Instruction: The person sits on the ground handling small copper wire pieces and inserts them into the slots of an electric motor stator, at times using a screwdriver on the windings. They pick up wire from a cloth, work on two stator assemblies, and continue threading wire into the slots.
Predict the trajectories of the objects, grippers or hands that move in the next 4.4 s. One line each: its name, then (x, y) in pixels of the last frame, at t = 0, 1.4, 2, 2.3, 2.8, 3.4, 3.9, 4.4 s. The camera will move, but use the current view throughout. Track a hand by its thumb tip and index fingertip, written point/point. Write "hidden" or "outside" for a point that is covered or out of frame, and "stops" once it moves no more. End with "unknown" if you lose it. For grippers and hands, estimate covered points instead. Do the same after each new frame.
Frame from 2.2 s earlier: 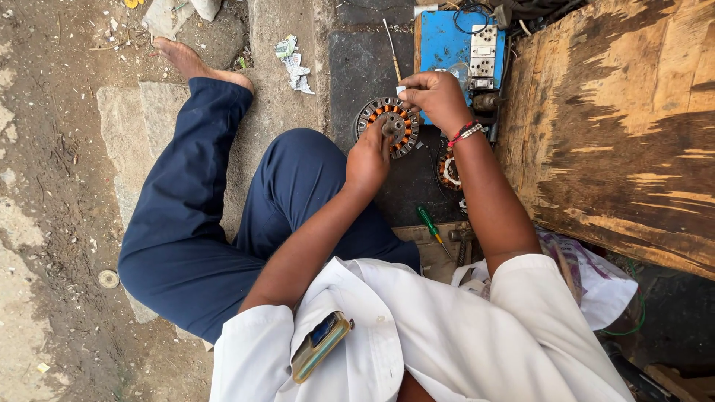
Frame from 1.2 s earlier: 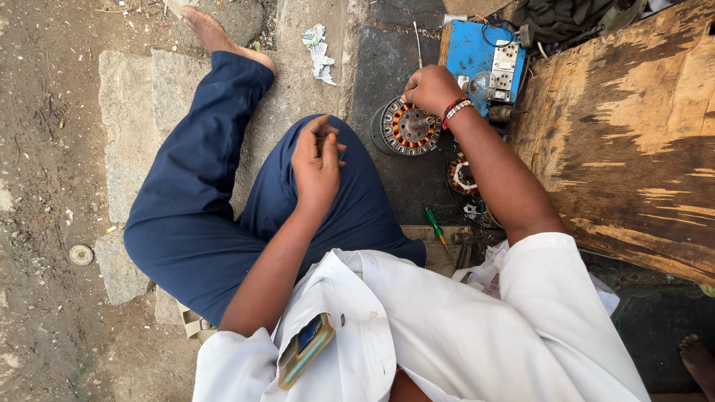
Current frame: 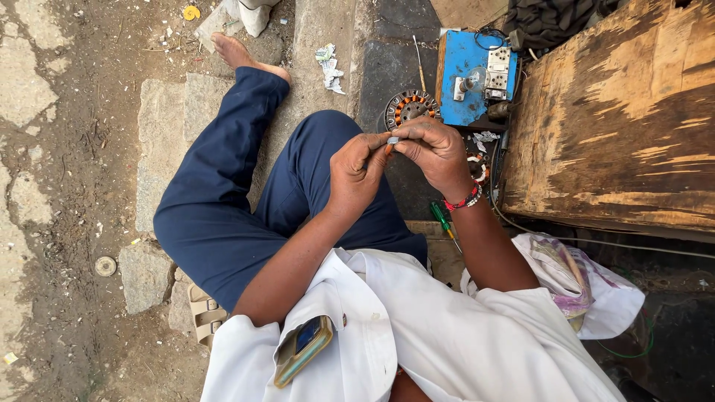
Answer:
small white insulation paper piece: (393, 141) (419, 81) (409, 97) stops
left hand: (391, 148)/(390, 137) (369, 101)/(368, 87) (239, 169)/(237, 162) (240, 172)/(238, 164) (236, 173)/(234, 165) stops
right hand: (398, 146)/(397, 137) (420, 81)/(419, 81) (410, 95)/(414, 98) (411, 92)/(415, 97) (408, 91)/(412, 96) (398, 94)/(408, 96) (397, 91)/(407, 93) (401, 92)/(404, 91)

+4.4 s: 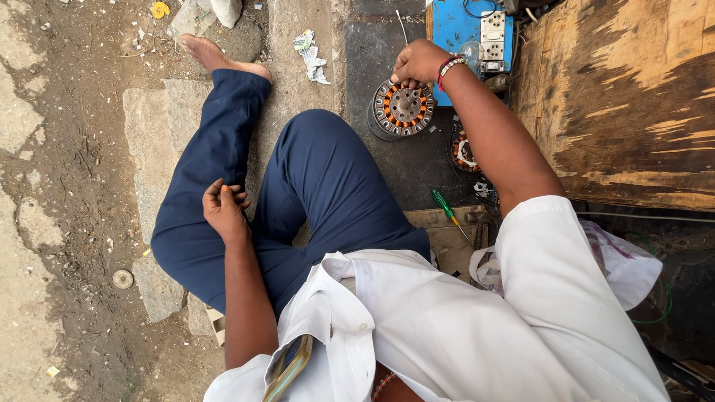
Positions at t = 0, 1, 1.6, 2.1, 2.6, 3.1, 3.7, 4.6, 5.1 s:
left hand: (223, 184)/(222, 178) (373, 85)/(373, 75) (379, 91)/(381, 79) (380, 95)/(385, 83) stops

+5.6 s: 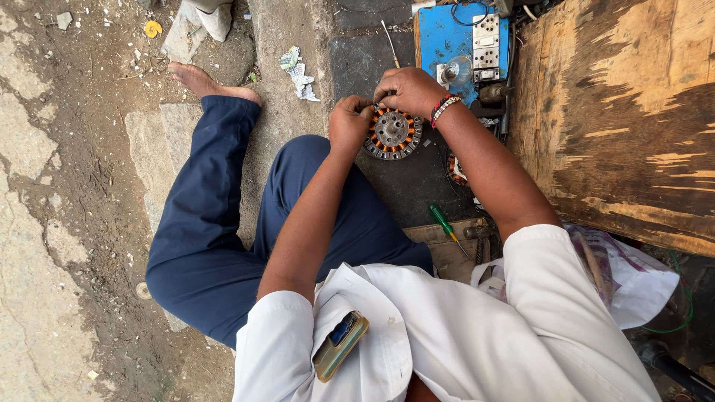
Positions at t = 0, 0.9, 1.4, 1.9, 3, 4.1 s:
green-handled screwdriver: (448, 229) (448, 229) (448, 229) (448, 229) (448, 229) (451, 213)
left hand: (372, 107)/(370, 101) (370, 106)/(369, 102) (370, 106)/(370, 103) (369, 99)/(367, 99) (339, 109)/(339, 87) (374, 127)/(354, 96)
right hand: (377, 105)/(373, 100) (376, 105)/(374, 101) (375, 104)/(373, 101) (378, 92)/(374, 85) (452, 120)/(447, 111) (437, 194)/(446, 175)

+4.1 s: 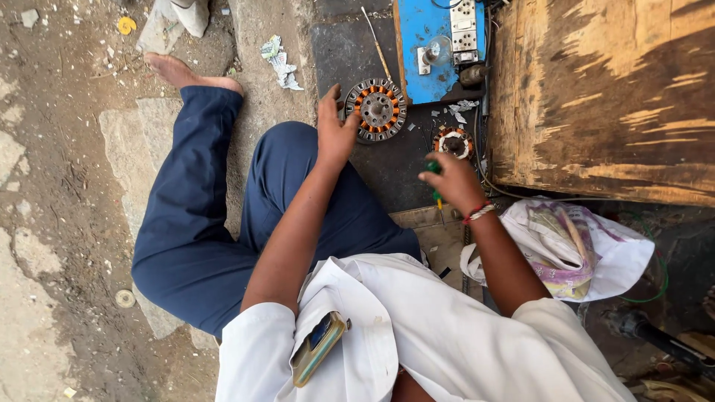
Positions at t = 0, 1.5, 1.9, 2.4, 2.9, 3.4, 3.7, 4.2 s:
green-handled screwdriver: (437, 192) (363, 72) (363, 80) (383, 55) (367, 77) (372, 70) (376, 55) (381, 58)
left hand: (358, 111)/(337, 81) (398, 147)/(353, 90) stops
right hand: (423, 176)/(431, 157) (354, 87)/(349, 81) (345, 100)/(344, 94) (362, 73)/(363, 70) (343, 91)/(348, 88) (348, 75)/(354, 75) (352, 60)/(359, 64) (358, 61)/(364, 65)

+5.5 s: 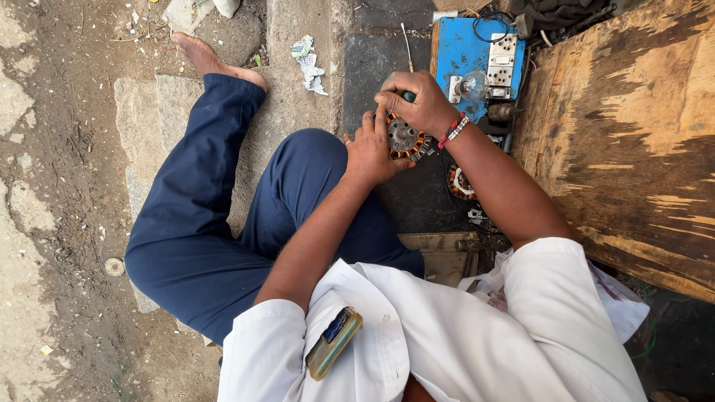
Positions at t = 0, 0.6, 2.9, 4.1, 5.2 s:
green-handled screwdriver: (404, 99) (393, 118) (455, 103) (426, 78) (433, 85)
right hand: (375, 101)/(381, 101) (368, 120)/(375, 116) (466, 96)/(477, 88) (413, 63)/(422, 61) (420, 63)/(422, 74)

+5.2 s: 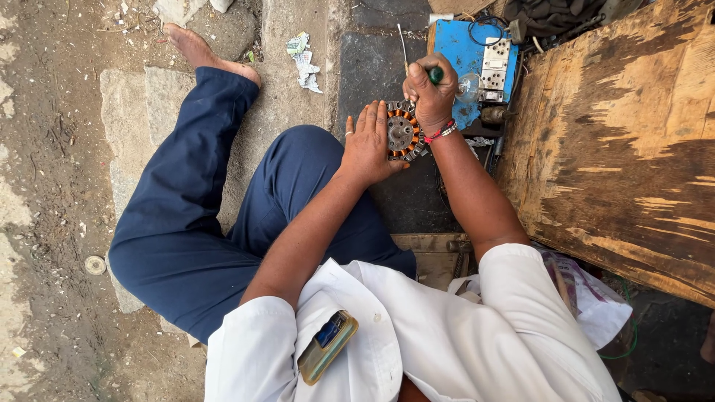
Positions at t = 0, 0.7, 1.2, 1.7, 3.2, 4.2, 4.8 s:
green-handled screwdriver: (427, 86) (490, 147) (423, 197) (416, 201) stops
left hand: (405, 168)/(380, 102) (407, 161)/(374, 93) (373, 108)/(355, 83) (373, 109)/(365, 90) (371, 110)/(361, 92) (371, 103)/(361, 81) (366, 119)/(351, 96)
right hand: (414, 65)/(416, 75) (500, 118)/(493, 123) (411, 174)/(425, 160) (421, 137)/(428, 124) (399, 117)/(402, 111) (436, 134)/(434, 127) (407, 203)/(423, 187)

